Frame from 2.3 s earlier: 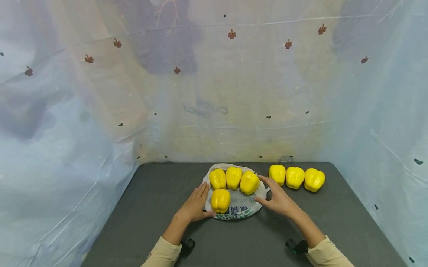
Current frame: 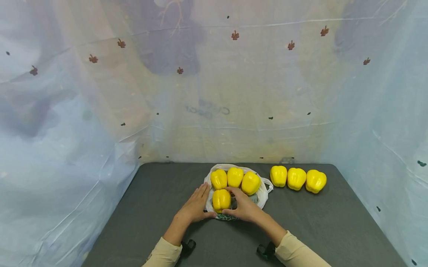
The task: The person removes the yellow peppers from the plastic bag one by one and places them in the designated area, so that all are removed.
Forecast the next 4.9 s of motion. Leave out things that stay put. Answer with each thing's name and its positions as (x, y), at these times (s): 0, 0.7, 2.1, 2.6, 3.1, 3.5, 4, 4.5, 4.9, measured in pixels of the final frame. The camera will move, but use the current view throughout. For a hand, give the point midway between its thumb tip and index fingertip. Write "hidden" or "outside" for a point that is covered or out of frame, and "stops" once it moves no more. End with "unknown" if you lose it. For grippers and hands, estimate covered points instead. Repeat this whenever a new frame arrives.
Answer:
yellow bell pepper: (222, 201) (223, 201) (247, 196) (262, 194) (272, 194) (279, 195) (282, 195) stops
right hand: (221, 200) (223, 200) (247, 196) (262, 194) (273, 193) (279, 195) (283, 195) (284, 194) (285, 191)

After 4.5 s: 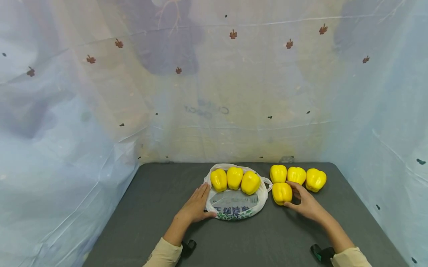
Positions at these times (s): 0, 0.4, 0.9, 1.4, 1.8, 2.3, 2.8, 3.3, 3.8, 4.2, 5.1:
right hand: (283, 193) (285, 190) (278, 184) (265, 182) (257, 182) (250, 182) (249, 181) (249, 182) stops

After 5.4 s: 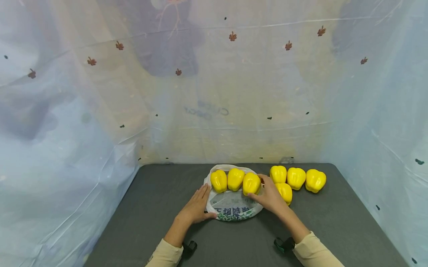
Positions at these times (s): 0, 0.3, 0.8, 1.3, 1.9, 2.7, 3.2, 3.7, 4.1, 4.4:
yellow bell pepper: (251, 184) (254, 184) (260, 185) (267, 186) (277, 186) (290, 188) (300, 192) (304, 194) stops
right hand: (250, 185) (253, 185) (260, 186) (268, 187) (278, 187) (291, 190) (301, 193) (305, 196) stops

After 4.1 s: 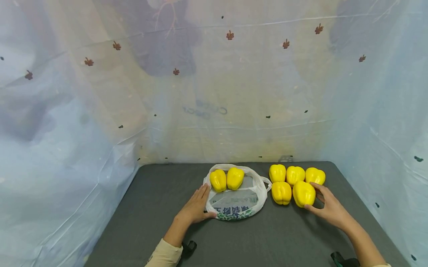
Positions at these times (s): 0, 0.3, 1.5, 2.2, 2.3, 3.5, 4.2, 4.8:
right hand: (305, 196) (304, 197) (302, 198) (301, 193) (301, 192) (270, 184) (251, 182) (242, 181)

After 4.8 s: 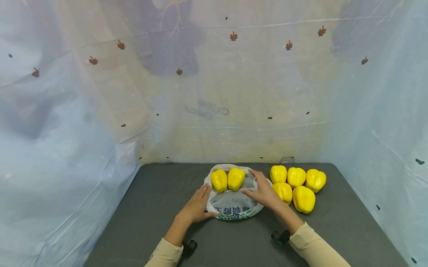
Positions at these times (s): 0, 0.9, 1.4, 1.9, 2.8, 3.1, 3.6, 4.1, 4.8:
yellow bell pepper: (236, 179) (236, 179) (235, 178) (235, 178) (240, 181) (241, 182) (247, 182) (253, 182) (266, 182)
right hand: (243, 181) (237, 180) (236, 179) (236, 178) (240, 181) (242, 182) (248, 183) (254, 182) (267, 182)

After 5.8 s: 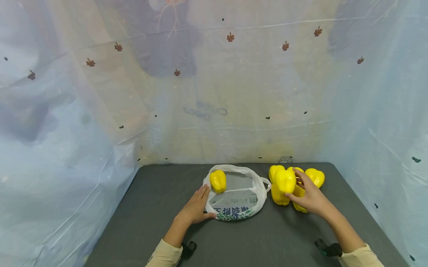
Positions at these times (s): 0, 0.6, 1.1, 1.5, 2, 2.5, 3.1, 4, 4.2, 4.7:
yellow bell pepper: (285, 182) (299, 183) (311, 185) (319, 188) (326, 193) (326, 198) (324, 199) stops
right hand: (287, 182) (302, 185) (314, 186) (322, 189) (330, 193) (330, 198) (328, 200) (327, 199) (327, 198) (325, 189)

